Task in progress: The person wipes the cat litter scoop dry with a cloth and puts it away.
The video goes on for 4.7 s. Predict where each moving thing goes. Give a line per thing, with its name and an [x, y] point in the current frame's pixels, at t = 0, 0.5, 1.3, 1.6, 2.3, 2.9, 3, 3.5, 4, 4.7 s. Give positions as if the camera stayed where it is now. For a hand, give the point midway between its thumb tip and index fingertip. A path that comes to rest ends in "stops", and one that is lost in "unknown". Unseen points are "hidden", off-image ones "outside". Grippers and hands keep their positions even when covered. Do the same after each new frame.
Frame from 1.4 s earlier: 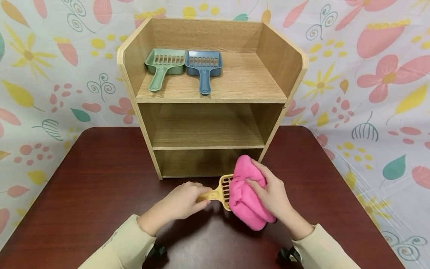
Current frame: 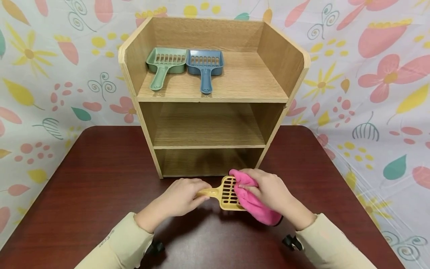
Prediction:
yellow litter scoop: [228, 194] [233, 196] [231, 185] [231, 177] [236, 163] [235, 166] [235, 166] [236, 162] [235, 166] [231, 167]
pink cloth with black trim: [254, 199] [256, 198] [257, 192] [256, 184] [245, 179] [258, 173] [254, 174] [244, 182] [259, 172] [263, 173]
left hand: [216, 193] [219, 197] [215, 186] [214, 182] [226, 186] [224, 185] [225, 186] [224, 188] [224, 187] [219, 183]
right hand: [247, 180] [248, 182] [257, 172] [264, 163] [256, 163] [267, 161] [263, 163] [253, 165] [268, 161] [281, 164]

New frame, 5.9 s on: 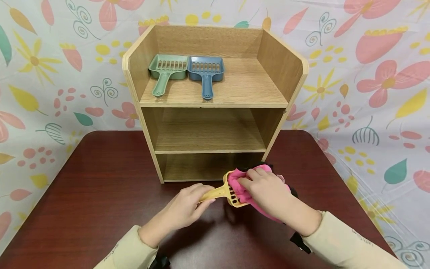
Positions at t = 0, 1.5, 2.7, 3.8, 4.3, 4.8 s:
pink cloth with black trim: [255, 188] [246, 185] [253, 184] [269, 194] [265, 197] [261, 201]
right hand: [263, 182] [247, 186] [254, 183] [273, 175] unknown

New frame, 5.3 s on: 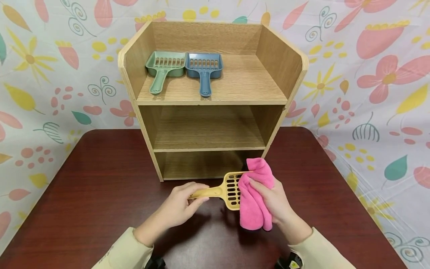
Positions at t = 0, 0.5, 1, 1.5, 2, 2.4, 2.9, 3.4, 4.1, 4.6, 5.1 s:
yellow litter scoop: [231, 191] [233, 190] [233, 191] [231, 184] [234, 170] [236, 169] [231, 178] [237, 171] [231, 182] [226, 185] [232, 189]
pink cloth with black trim: [255, 195] [258, 196] [260, 197] [258, 189] [250, 184] [250, 186] [259, 182] [252, 188] [270, 179] [246, 182] [253, 181]
left hand: [216, 195] [215, 195] [216, 194] [214, 190] [225, 190] [229, 194] [222, 193] [231, 195] [219, 192] [221, 192] [223, 195]

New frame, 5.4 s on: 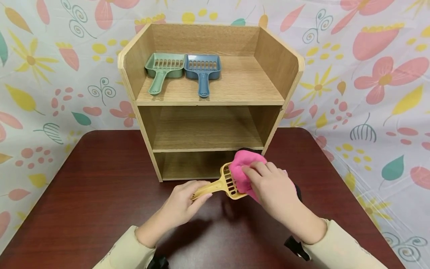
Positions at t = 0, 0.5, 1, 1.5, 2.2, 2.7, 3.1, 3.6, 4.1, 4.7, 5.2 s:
yellow litter scoop: [230, 182] [231, 186] [234, 200] [233, 196] [233, 190] [237, 176] [239, 170] [239, 174] [240, 167] stops
pink cloth with black trim: [249, 172] [257, 173] [248, 190] [257, 195] [261, 192] [257, 186] [248, 191] [256, 186] [249, 188] [263, 178] [264, 180]
left hand: [219, 191] [219, 194] [226, 199] [220, 197] [218, 194] [223, 190] [235, 195] [232, 196] [233, 191] [228, 191] [228, 188]
right hand: [253, 176] [264, 172] [247, 180] [255, 180] [262, 175] [271, 169] [256, 174] [269, 168] [260, 171] [280, 167] [283, 167]

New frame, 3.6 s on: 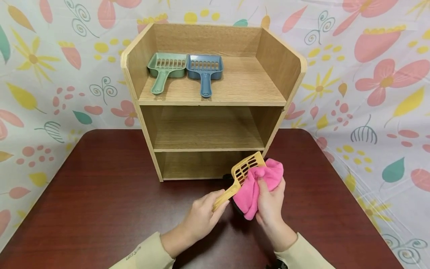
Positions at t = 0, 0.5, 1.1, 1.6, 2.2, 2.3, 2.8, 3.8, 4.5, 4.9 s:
yellow litter scoop: [241, 175] [241, 167] [240, 173] [241, 170] [243, 164] [243, 164] [241, 160] [241, 157] stops
pink cloth with black trim: [257, 186] [250, 188] [264, 179] [265, 180] [261, 182] [261, 182] [260, 177] [260, 174] [262, 172] [263, 173]
left hand: [233, 196] [234, 192] [230, 191] [229, 188] [230, 185] [230, 184] [228, 179] [228, 175] stops
right hand: [270, 168] [261, 172] [281, 167] [284, 168] [280, 165] [280, 164] [279, 160] [279, 157] [281, 152] [282, 155]

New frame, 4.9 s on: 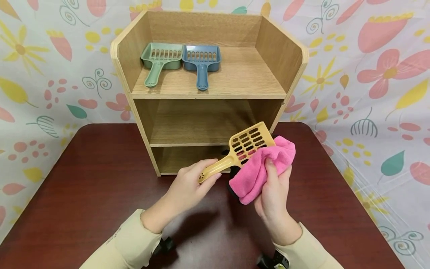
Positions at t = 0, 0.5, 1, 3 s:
yellow litter scoop: [242, 150] [233, 152] [239, 141] [243, 73]
pink cloth with black trim: [261, 168] [274, 173] [281, 181] hidden
left hand: [226, 169] [215, 167] [217, 155] [257, 101]
right hand: [281, 150] [293, 159] [301, 167] unknown

